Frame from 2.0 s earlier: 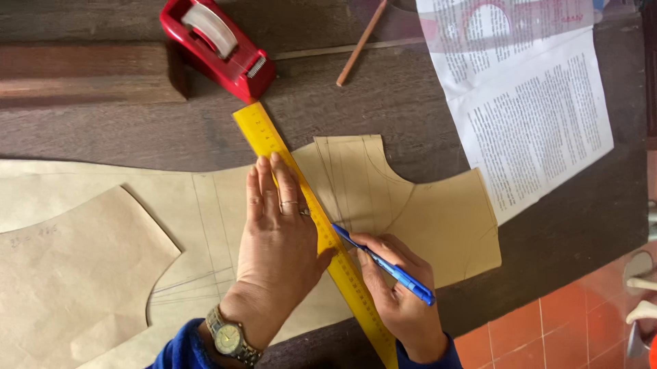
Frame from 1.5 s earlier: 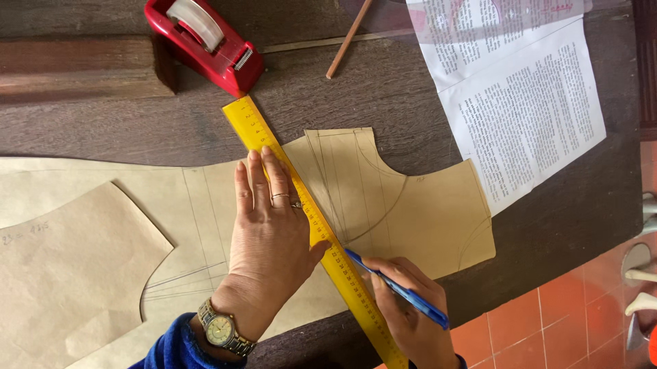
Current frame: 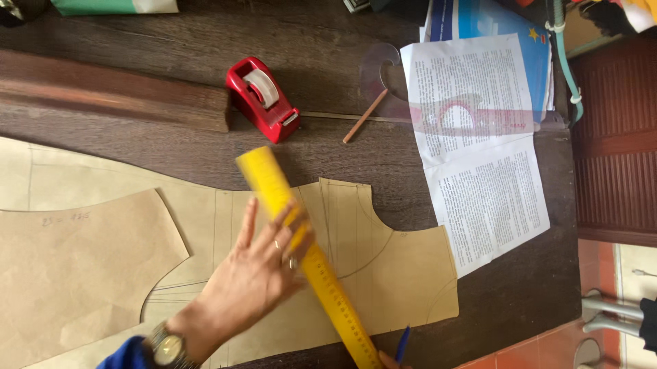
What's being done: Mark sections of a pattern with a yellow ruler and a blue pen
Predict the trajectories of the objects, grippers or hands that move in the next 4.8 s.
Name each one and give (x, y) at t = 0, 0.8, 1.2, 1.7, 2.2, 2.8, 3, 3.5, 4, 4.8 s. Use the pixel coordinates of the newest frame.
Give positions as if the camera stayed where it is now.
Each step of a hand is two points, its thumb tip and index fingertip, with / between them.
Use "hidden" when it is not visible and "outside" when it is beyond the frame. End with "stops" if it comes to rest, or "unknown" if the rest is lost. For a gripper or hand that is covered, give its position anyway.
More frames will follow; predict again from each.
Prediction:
yellow ruler: (318, 272) (146, 242) (145, 236) (143, 232) stops
blue pen: (402, 346) (353, 207) (352, 209) (353, 210) (352, 210) (353, 210) (360, 208) (376, 180) (370, 176) (352, 167)
left hand: (308, 284)/(312, 231) (249, 232)/(249, 201) (247, 229)/(248, 198) stops
right hand: (369, 353)/(373, 320) (333, 211)/(339, 191) (333, 211)/(339, 193) (334, 210)/(340, 193) (335, 211)/(340, 194) (337, 210)/(341, 193) (349, 206)/(348, 188) (359, 176)/(351, 175) (350, 173)/(343, 178) (333, 168)/(329, 176)

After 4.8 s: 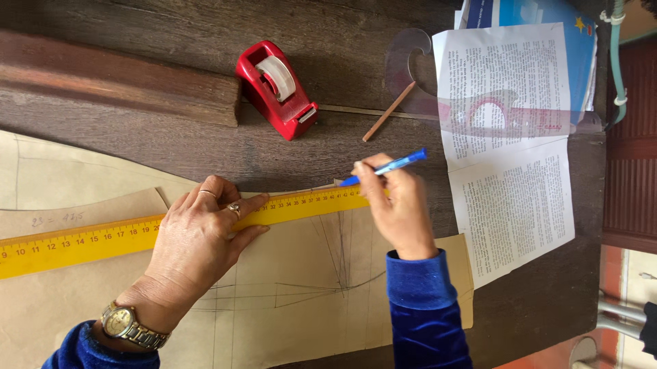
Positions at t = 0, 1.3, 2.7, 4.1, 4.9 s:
yellow ruler: (149, 234) (179, 182) (177, 182) (145, 260) (146, 304)
blue pen: (383, 169) (432, 232) (403, 191) (337, 297) outside
left hand: (261, 229)/(263, 196) (278, 209)/(287, 176) (278, 207)/(286, 173) (261, 279)/(272, 242) (259, 363)/(222, 316)
right hand: (361, 170)/(355, 177) (422, 222)/(422, 203) (382, 186)/(375, 184) (309, 297)/(308, 276) outside/(302, 353)

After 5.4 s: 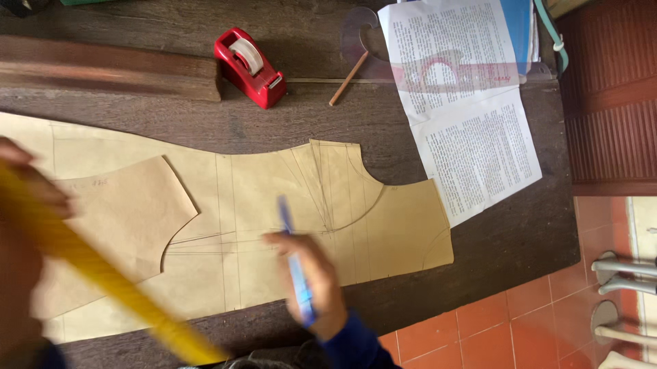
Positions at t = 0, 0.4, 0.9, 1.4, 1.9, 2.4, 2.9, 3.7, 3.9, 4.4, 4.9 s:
yellow ruler: (77, 256) (158, 171) (173, 159) (172, 157) (176, 155) (172, 158) stops
blue pen: (296, 262) (393, 178) (375, 167) (376, 158) (377, 159) (361, 156) (357, 162) (357, 164) stops
left hand: (16, 148)/(39, 159) (170, 173)/(155, 162) (196, 158)/(179, 150) (200, 156)/(182, 156) (202, 156)/(183, 156) (204, 157)/(184, 156) (205, 157)/(185, 157) (204, 161)/(185, 159) (203, 161)/(185, 160) (203, 162)/(183, 163) (202, 160)/(182, 166)
right hand: (279, 259)/(277, 235) (379, 169)/(370, 157) (366, 156)/(359, 142) (355, 147)/(359, 140) (356, 148)/(359, 144) (342, 146)/(340, 138) (338, 152)/(335, 150) (337, 153)/(335, 150) (337, 154)/(336, 148) (337, 153)/(336, 149) (333, 157)/(331, 151)

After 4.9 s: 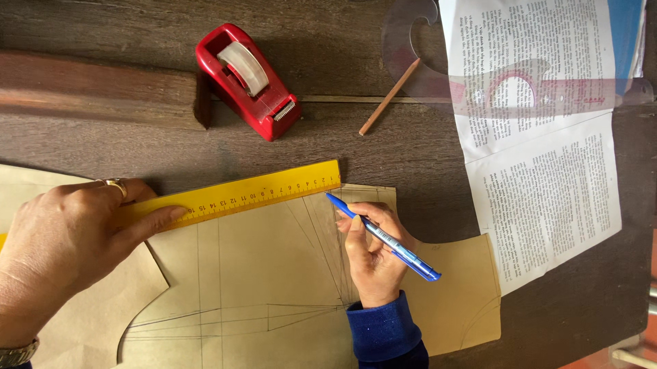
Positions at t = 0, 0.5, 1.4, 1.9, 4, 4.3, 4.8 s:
yellow ruler: (133, 214) (133, 214) (132, 214) (128, 215) (324, 295) (324, 296) (328, 310)
blue pen: (384, 237) (381, 236) (381, 235) (399, 229) outside outside outside
left hand: (174, 213)/(149, 216) (174, 212)/(150, 215) (174, 211)/(151, 214) (170, 214)/(151, 212) (324, 288)/(316, 221) stops
right hand: (356, 218)/(353, 209) (354, 217)/(351, 210) (353, 218)/(350, 209) (377, 213)/(371, 204) outside/(341, 365) outside outside

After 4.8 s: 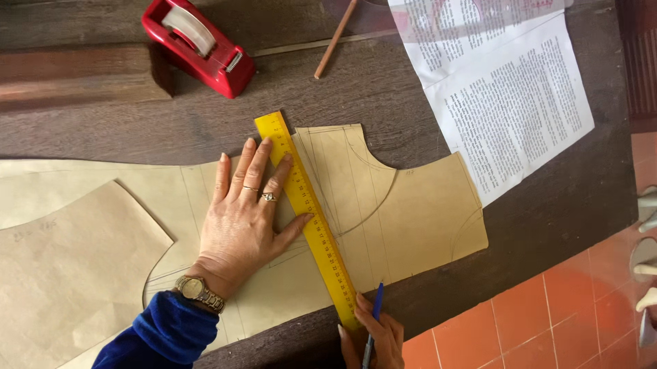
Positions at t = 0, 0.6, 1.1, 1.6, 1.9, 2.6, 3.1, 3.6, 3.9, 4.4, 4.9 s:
yellow ruler: (319, 238) (317, 234) (317, 234) (316, 232) (313, 230) (314, 227) (317, 231) (321, 248) (323, 245) (320, 245) (326, 250)
blue pen: (373, 326) (371, 328) (372, 327) (385, 264) (354, 187) (334, 170) (334, 168) (372, 261) (382, 279) (331, 162) (399, 323)
left hand: (309, 216)/(288, 157) (308, 216)/(288, 156) (307, 215)/(288, 155) (308, 215)/(285, 155) (309, 215)/(285, 157) (309, 214)/(288, 155) (319, 231)/(288, 156) (318, 235)/(288, 156) stops
right hand: (340, 327)/(356, 307) (339, 325)/(354, 311) (339, 325)/(355, 310) (375, 251)/(363, 223) (334, 173)/(322, 157) (315, 158)/(302, 142) (314, 156)/(302, 145) (350, 248)/(336, 235) (360, 266)/(348, 251) (308, 155)/(297, 143) (376, 335)/(378, 326)

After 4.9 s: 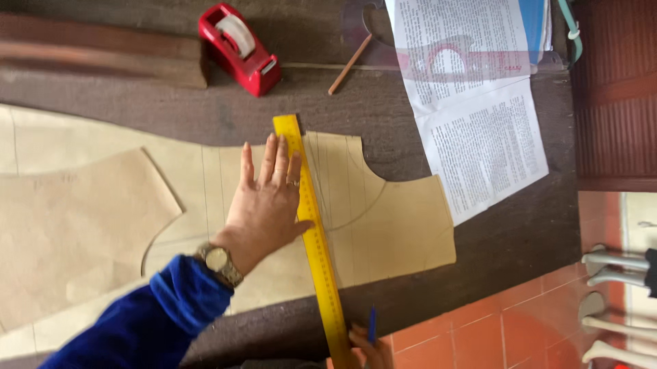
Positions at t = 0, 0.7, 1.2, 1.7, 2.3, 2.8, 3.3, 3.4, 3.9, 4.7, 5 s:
yellow ruler: (316, 246) (96, 336) (277, 331) (329, 339) (329, 331) (330, 331) (330, 331) (324, 338) (323, 341) outside outside
blue pen: (373, 328) (328, 338) (482, 209) (388, 178) (367, 192) (365, 204) (365, 204) (365, 204) (365, 205) (432, 246) (418, 301)
left hand: (315, 228)/(298, 153) outside/(52, 297) (287, 337)/(269, 324) (335, 333)/(308, 320) (335, 327)/(309, 313) (335, 326)/(310, 313) (335, 326)/(310, 314) (334, 329)/(308, 319) (332, 330)/(305, 320) outside outside
right hand: (349, 337)/(352, 329) (312, 336)/(303, 325) (457, 207)/(435, 198) (361, 190)/(354, 185) (345, 204)/(337, 202) (345, 217)/(340, 220) (345, 220)/(341, 222) (345, 220)/(340, 221) (345, 221)/(340, 222) (408, 247)/(393, 245) (394, 323)/(385, 301)

